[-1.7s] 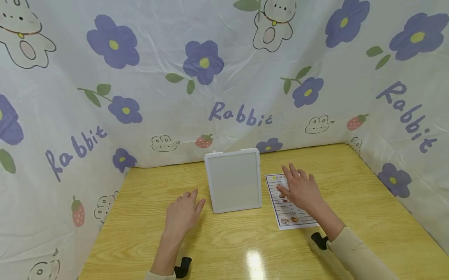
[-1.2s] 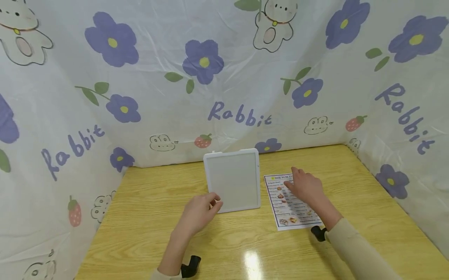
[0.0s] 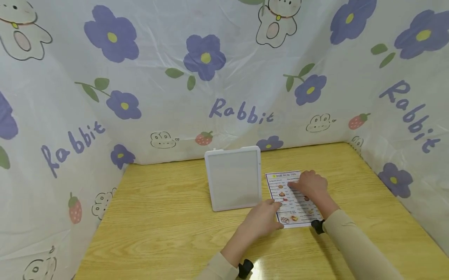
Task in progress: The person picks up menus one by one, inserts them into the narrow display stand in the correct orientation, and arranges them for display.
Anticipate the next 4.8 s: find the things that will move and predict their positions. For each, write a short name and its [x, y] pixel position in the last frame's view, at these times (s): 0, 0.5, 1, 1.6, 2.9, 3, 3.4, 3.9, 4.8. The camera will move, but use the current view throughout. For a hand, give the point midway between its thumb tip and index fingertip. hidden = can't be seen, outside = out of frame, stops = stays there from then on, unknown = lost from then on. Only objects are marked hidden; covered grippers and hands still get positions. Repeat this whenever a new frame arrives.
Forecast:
printed dim sum menu sheet: [293, 199] [293, 199] [292, 199] [293, 198] [292, 183] [292, 182] [291, 173] [284, 163] [272, 159]
left hand: [275, 214] [276, 219] [274, 223] [274, 222] [268, 195] [267, 194] [270, 200] [271, 195] [247, 183]
right hand: [289, 185] [289, 187] [289, 183] [295, 183] [294, 171] [295, 170] [295, 162] [292, 154] [275, 158]

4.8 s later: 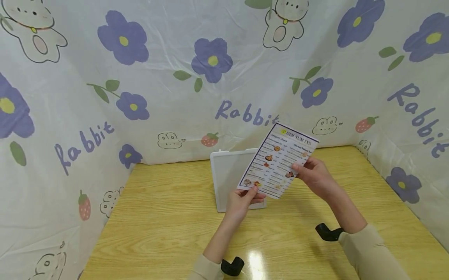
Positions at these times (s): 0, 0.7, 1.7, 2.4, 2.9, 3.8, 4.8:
printed dim sum menu sheet: [278, 161] [265, 154] [258, 139] [258, 124] [256, 113] [249, 110] [247, 112]
left hand: [252, 185] [237, 177] [226, 162] [221, 144] [218, 136] [215, 138] [213, 137]
right hand: [281, 160] [260, 168] [252, 157] [249, 145] [248, 136] [249, 133] [251, 134]

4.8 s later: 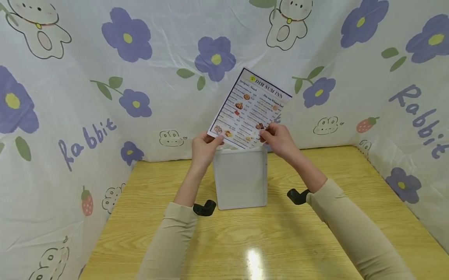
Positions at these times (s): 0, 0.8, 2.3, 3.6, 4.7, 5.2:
printed dim sum menu sheet: [249, 111] [246, 124] [240, 137] [239, 148] [240, 152] [240, 156]
left hand: [216, 135] [216, 139] [215, 147] [216, 143] [217, 148] [214, 140]
right hand: [253, 133] [255, 134] [253, 141] [252, 145] [253, 140] [253, 144]

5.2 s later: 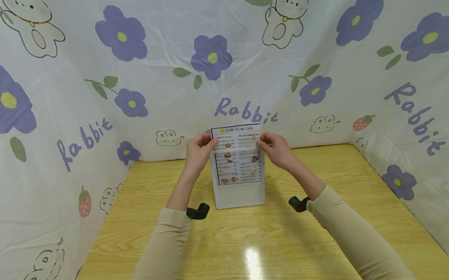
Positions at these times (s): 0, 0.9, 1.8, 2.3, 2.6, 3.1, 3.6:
printed dim sum menu sheet: [237, 155] [238, 160] [239, 169] [238, 170] [238, 172] [238, 174] [238, 175]
left hand: [211, 139] [210, 139] [211, 148] [211, 144] [212, 145] [211, 147] [211, 150]

